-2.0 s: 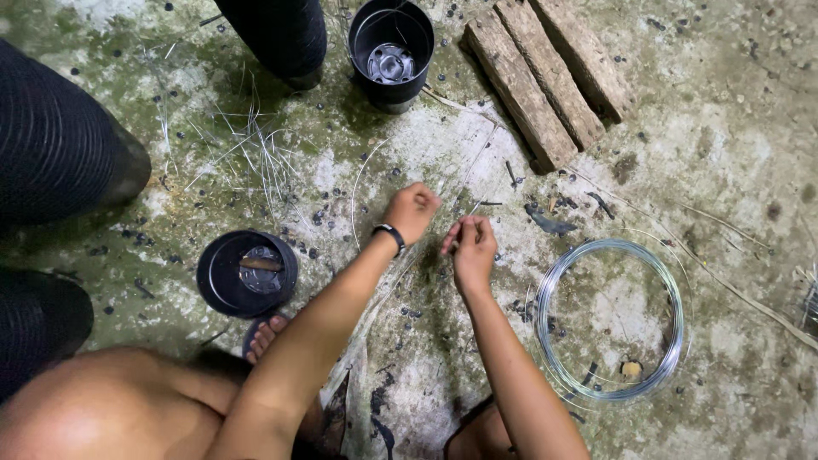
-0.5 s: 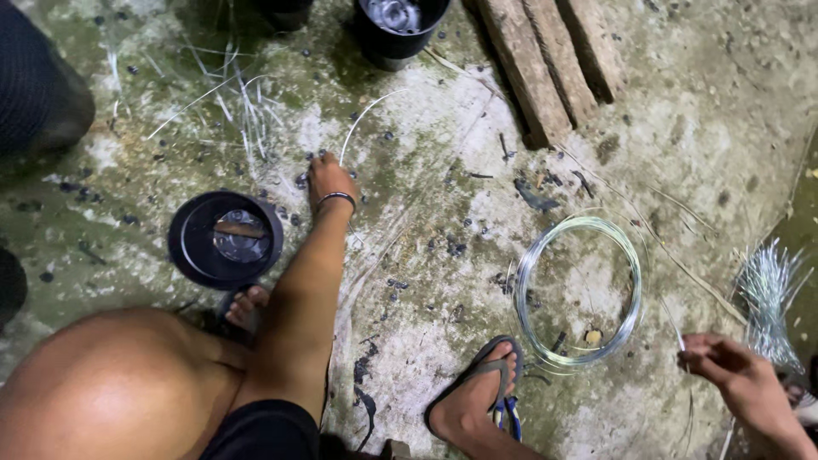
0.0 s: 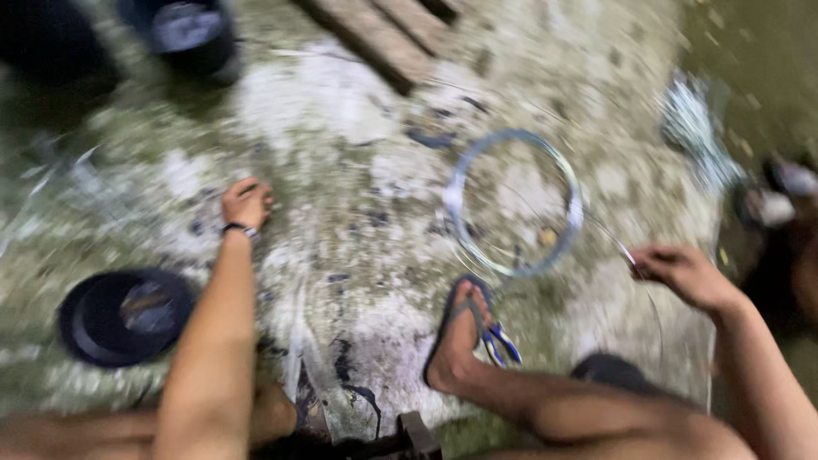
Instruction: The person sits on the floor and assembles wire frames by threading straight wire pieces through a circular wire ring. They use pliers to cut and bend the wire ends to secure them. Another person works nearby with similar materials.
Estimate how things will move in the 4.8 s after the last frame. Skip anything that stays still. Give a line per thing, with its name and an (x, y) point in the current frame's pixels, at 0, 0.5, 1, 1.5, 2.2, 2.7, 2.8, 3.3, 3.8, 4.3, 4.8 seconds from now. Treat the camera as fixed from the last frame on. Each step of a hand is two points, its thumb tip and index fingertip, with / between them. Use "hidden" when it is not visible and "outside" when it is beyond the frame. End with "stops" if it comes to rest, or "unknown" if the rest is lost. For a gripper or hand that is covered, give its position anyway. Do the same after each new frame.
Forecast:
thin silver wire piece: (262, 192) (375, 192) (406, 205) (410, 177) (408, 178) (415, 169) (420, 168) (420, 159) (415, 153) (414, 152) (466, 141)
short silver wire strands: (631, 261) (660, 269) (664, 285) hidden hidden hidden hidden hidden hidden hidden hidden
curved thin wire strand: hidden hidden (573, 257) (573, 257) (506, 210) (643, 190) (657, 180) (706, 123) (688, 125) (664, 127) (628, 130)
left hand: (265, 184)/(258, 177) (354, 193)/(357, 182) (376, 213)/(380, 206) (394, 163)/(397, 164) (402, 176)/(411, 179) (408, 181)/(416, 182) (412, 181)/(420, 182) (422, 160)/(433, 163) (419, 153)/(428, 142) (418, 146)/(429, 136) (475, 128)/(481, 121)
right hand: (644, 261)/(634, 262) (666, 265)/(662, 266) (656, 285)/(667, 283) (491, 303)/(504, 287) (453, 230)/(456, 224) (500, 263)/(504, 257) (528, 267)/(532, 264) (771, 169)/(770, 174) outside outside (604, 146)/(600, 153)

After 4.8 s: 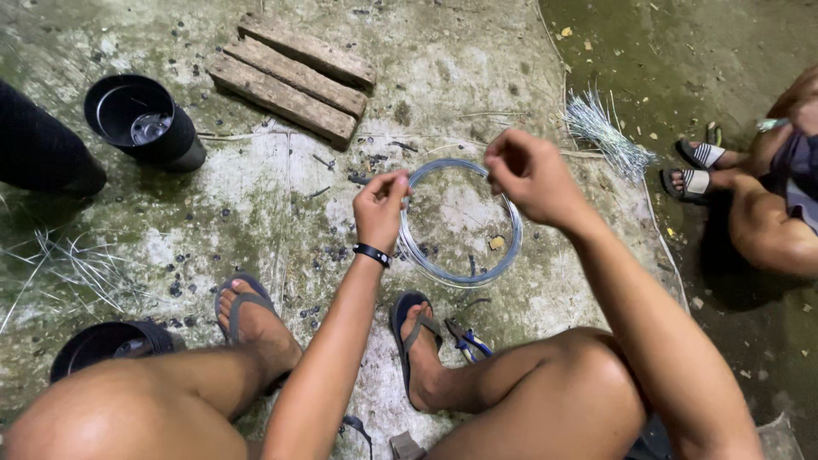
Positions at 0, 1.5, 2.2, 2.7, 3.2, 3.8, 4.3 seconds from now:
thin silver wire piece: (396, 189) (446, 163) (505, 177) (480, 213) (495, 221) (493, 232) (499, 231)
curved thin wire strand: (473, 143) (405, 174) hidden hidden hidden hidden hidden
left hand: (402, 180)/(406, 174) (457, 175)/(460, 170) (495, 159)/(500, 155) (471, 190)/(472, 181) (495, 222)/(495, 212) (485, 213)/(477, 188) (489, 213)/(483, 185)
right hand: (490, 162)/(490, 168) (473, 194)/(471, 197) (535, 255)/(533, 257) (504, 271)/(503, 272) (513, 260)/(510, 264) (518, 274)/(514, 276) (523, 277)/(519, 277)

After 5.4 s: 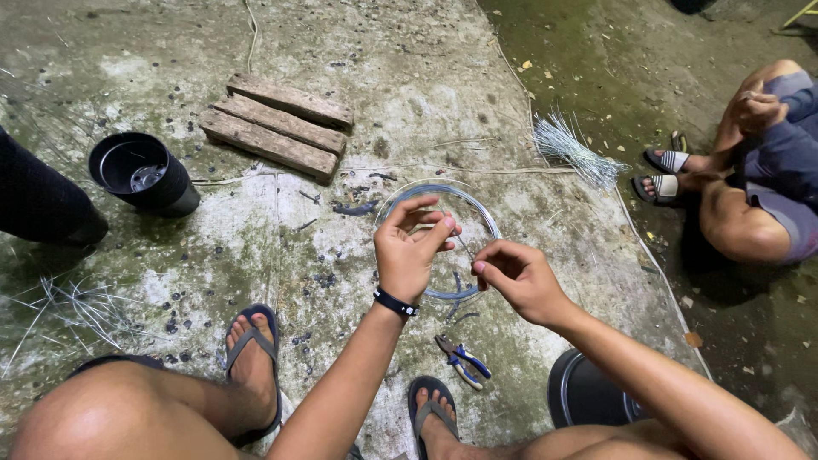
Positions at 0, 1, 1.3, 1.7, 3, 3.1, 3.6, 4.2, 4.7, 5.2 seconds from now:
thin silver wire piece: (456, 236) (462, 236) (446, 227) (422, 219) (395, 213) (395, 213) (405, 221) (414, 226) (413, 238) (409, 240)
left hand: (446, 221)/(437, 200) (452, 222)/(446, 204) (430, 211)/(422, 195) (390, 197)/(378, 184) (314, 181)/(304, 174) (312, 180)/(302, 174) (323, 186)/(316, 178) (336, 203)/(334, 194) (328, 209)/(328, 205) (327, 209)/(329, 209)
right hand: (478, 268)/(475, 268) (480, 264)/(479, 267) (481, 265)/(476, 264) (482, 263)/(477, 262) (498, 261)/(492, 259) (498, 260)/(492, 259) (498, 258)/(496, 258) (504, 255)/(501, 256) (495, 259)/(494, 258) (492, 263)/(493, 264)

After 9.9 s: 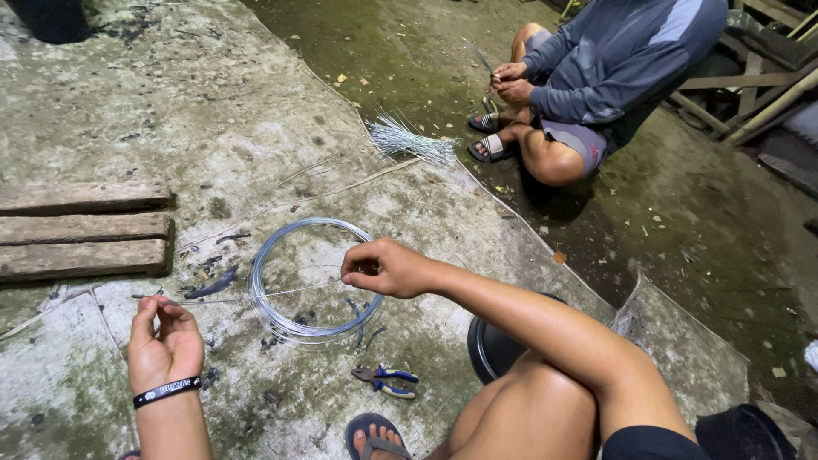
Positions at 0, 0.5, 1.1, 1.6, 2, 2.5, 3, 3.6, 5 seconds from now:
thin silver wire piece: (256, 298) (255, 298) (261, 281) (273, 271) (275, 270) (266, 276) (259, 283) (255, 286) (263, 284)
left hand: (150, 302)/(144, 302) (150, 302)/(143, 302) (157, 292)/(146, 288) (162, 276)/(137, 271) (162, 273)/(138, 272) (147, 281)/(133, 276) (107, 303)/(100, 299) (88, 313)/(80, 308) (209, 284)/(190, 284)
right hand: (346, 282)/(348, 282) (345, 282)/(347, 282) (362, 267)/(362, 267) (375, 265)/(374, 267) (375, 266)/(373, 268) (372, 269)/(370, 272) (371, 277)/(372, 280) (378, 273)/(381, 278) (328, 306)/(337, 311)

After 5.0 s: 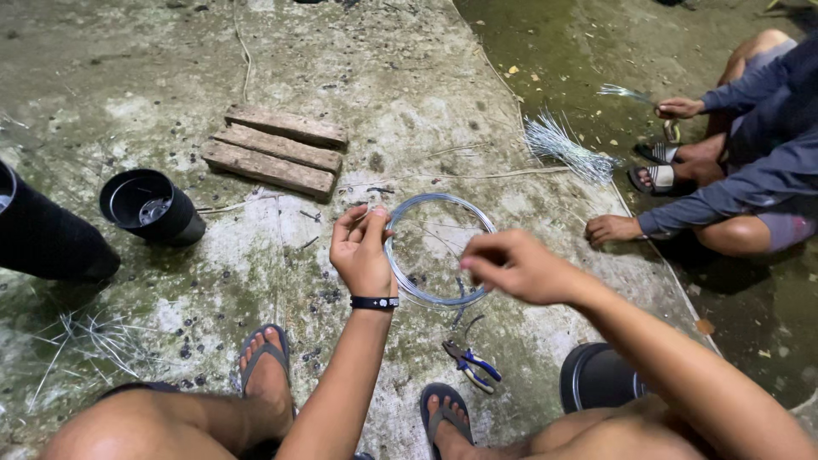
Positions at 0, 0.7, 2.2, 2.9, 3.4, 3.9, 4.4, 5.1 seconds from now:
thin silver wire piece: (415, 227) (397, 236) (445, 223) (432, 219) (428, 225) (421, 223) (436, 219) (441, 216)
left hand: (377, 212)/(363, 207) (381, 237)/(369, 237) (439, 283)/(440, 280) (430, 239)/(431, 241) (427, 223)/(428, 225) (418, 216)/(419, 217) (432, 236)/(435, 231) (439, 246)/(441, 243)
right hand: (467, 265)/(471, 274) (408, 235)/(398, 233) (444, 258)/(439, 260) (436, 278)/(431, 273) (433, 297)/(430, 272) (437, 285)/(437, 275) (442, 280)/(445, 282) (445, 280)/(446, 270)

